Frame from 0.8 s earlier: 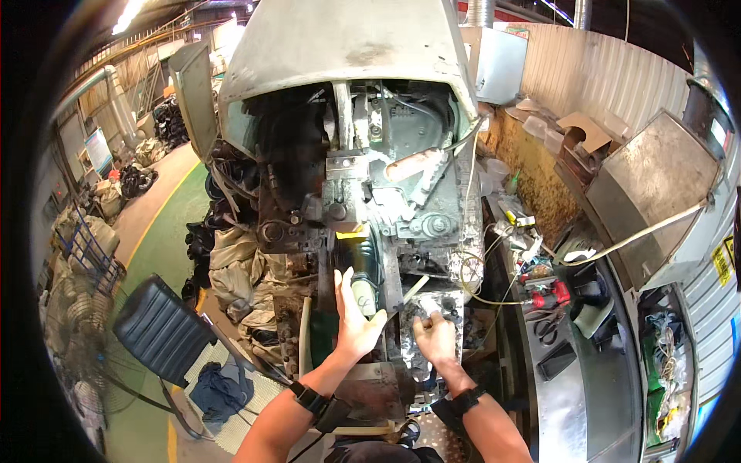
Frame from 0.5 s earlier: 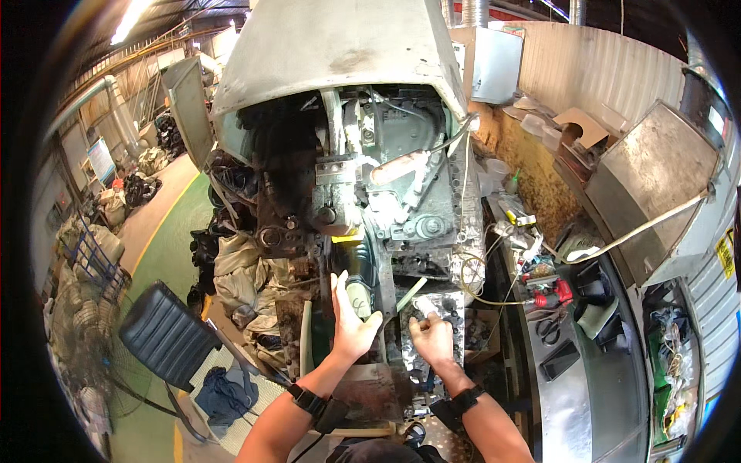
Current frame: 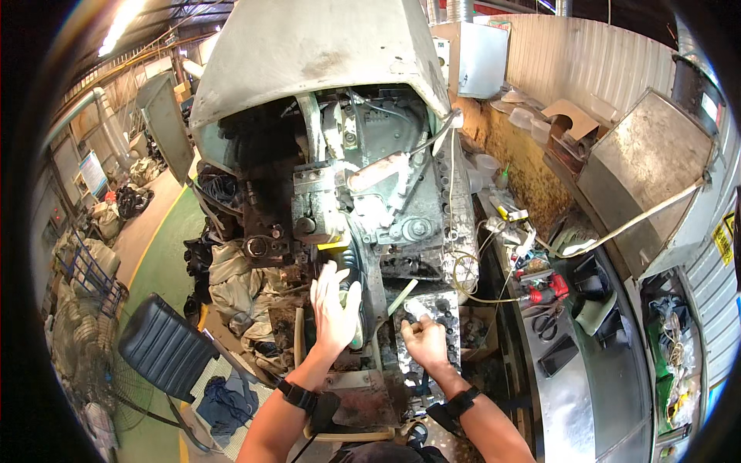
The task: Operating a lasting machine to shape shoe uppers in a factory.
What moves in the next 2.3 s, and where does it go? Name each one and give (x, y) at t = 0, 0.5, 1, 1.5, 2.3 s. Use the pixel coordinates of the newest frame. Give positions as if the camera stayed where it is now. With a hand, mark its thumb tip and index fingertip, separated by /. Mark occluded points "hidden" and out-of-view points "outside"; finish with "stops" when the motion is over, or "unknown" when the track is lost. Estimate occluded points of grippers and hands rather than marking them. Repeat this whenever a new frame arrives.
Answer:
black shoe upper on a pale green last: (345, 281) (345, 281) (345, 281) (350, 283) (498, 448)
left hand: (359, 294)/(338, 269) (360, 295)/(335, 265) (334, 303)/(321, 284) (312, 313)/(307, 299) (465, 375)/(474, 382)
right hand: (405, 324)/(414, 330) (409, 320)/(418, 330) (402, 321)/(409, 323) (354, 329)/(385, 295) outside/(554, 460)

